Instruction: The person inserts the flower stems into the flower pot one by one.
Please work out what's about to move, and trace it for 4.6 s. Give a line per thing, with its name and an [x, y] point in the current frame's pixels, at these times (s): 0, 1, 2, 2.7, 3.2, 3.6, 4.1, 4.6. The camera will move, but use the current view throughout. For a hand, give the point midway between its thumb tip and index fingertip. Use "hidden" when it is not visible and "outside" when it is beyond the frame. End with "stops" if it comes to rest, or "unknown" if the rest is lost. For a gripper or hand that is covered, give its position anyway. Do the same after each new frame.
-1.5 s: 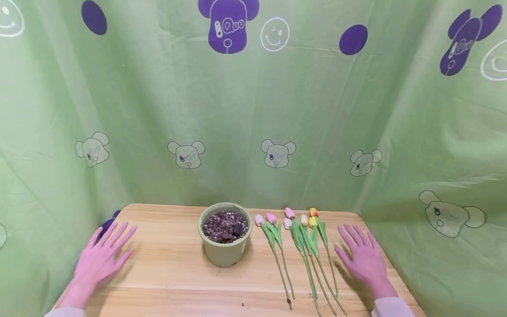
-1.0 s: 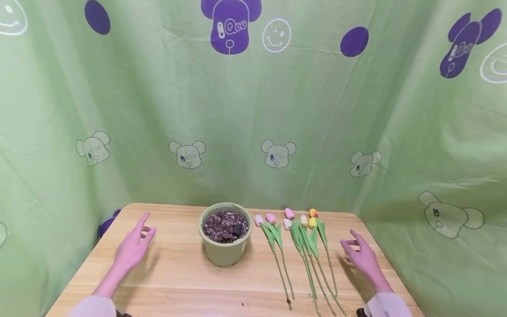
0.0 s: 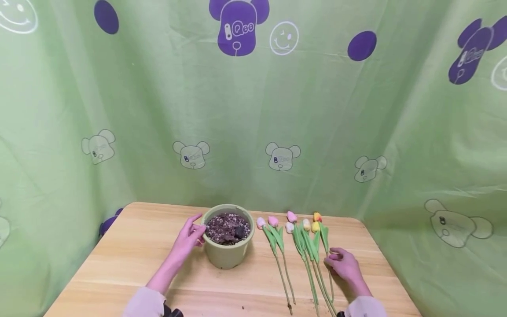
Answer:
orange-red tulip: [328, 254] [328, 253] [330, 248] [332, 241] [333, 234] [333, 225] [328, 213] [317, 204]
right hand: [339, 252] [340, 256] [343, 252] [344, 247] [343, 240] [342, 231] [336, 221] [326, 211]

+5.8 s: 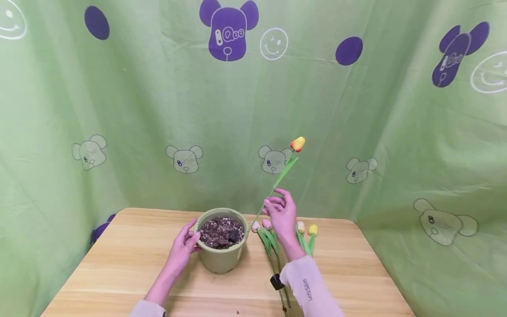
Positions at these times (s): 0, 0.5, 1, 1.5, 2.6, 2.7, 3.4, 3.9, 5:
orange-red tulip: [272, 191] [257, 189] [246, 186] [234, 187] [224, 190] [224, 190] [218, 190] [214, 194] [212, 195]
right hand: [282, 195] [266, 192] [254, 192] [242, 194] [232, 197] [232, 198] [227, 200] [224, 204] [221, 209]

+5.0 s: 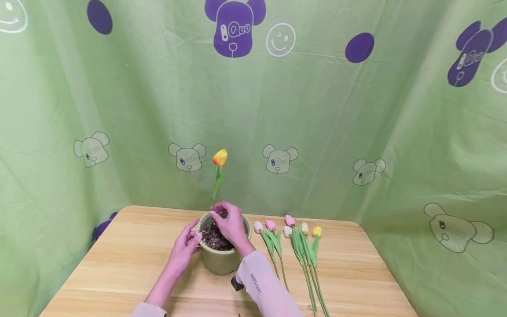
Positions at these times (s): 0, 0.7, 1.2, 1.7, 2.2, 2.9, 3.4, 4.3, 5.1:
orange-red tulip: [215, 195] [212, 198] [211, 198] [211, 197] [210, 196] [213, 197] [221, 198] [227, 199] [227, 199]
right hand: [224, 210] [222, 214] [222, 215] [222, 217] [222, 216] [221, 214] [225, 214] [263, 217] [327, 239]

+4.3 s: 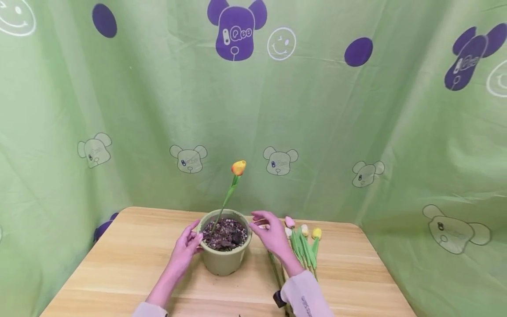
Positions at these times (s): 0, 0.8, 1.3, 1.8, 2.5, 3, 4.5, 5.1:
yellow tulip: [314, 267] [314, 267] [314, 267] [314, 267] [316, 269] [321, 269] [338, 243] [326, 229]
right hand: [263, 218] [326, 240] [333, 261] [328, 269] [329, 273] [333, 274] [348, 247] [335, 233]

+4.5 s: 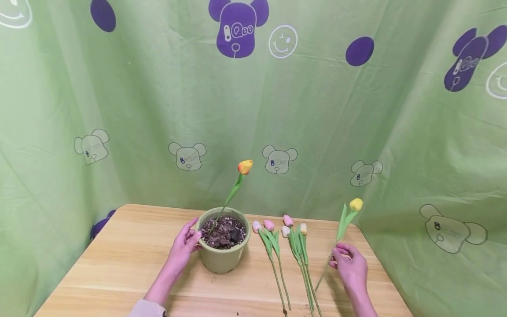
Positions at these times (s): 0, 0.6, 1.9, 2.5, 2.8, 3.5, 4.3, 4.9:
yellow tulip: [337, 242] [325, 228] [296, 204] [282, 193] [278, 192] [265, 190] [253, 191] [247, 181]
right hand: [346, 246] [333, 232] [305, 207] [291, 198] [287, 196] [274, 195] [260, 200] [252, 200]

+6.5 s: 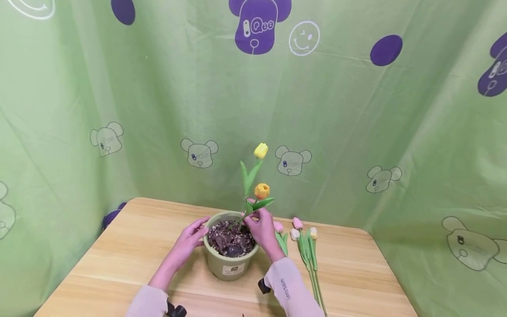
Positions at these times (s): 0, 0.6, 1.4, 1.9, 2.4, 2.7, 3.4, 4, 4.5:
yellow tulip: [246, 193] [251, 192] [256, 190] stops
cream-peach tulip: [314, 268] [314, 268] [314, 268] [314, 268] [314, 268] [314, 268] [336, 280] [350, 255] [363, 243]
left hand: [222, 221] [222, 221] [222, 227] [224, 229] [221, 225] [220, 226] [222, 230] stops
right hand: [257, 206] [262, 207] [292, 218] [335, 248] [333, 270] [331, 275] [334, 277] [341, 251] [340, 237]

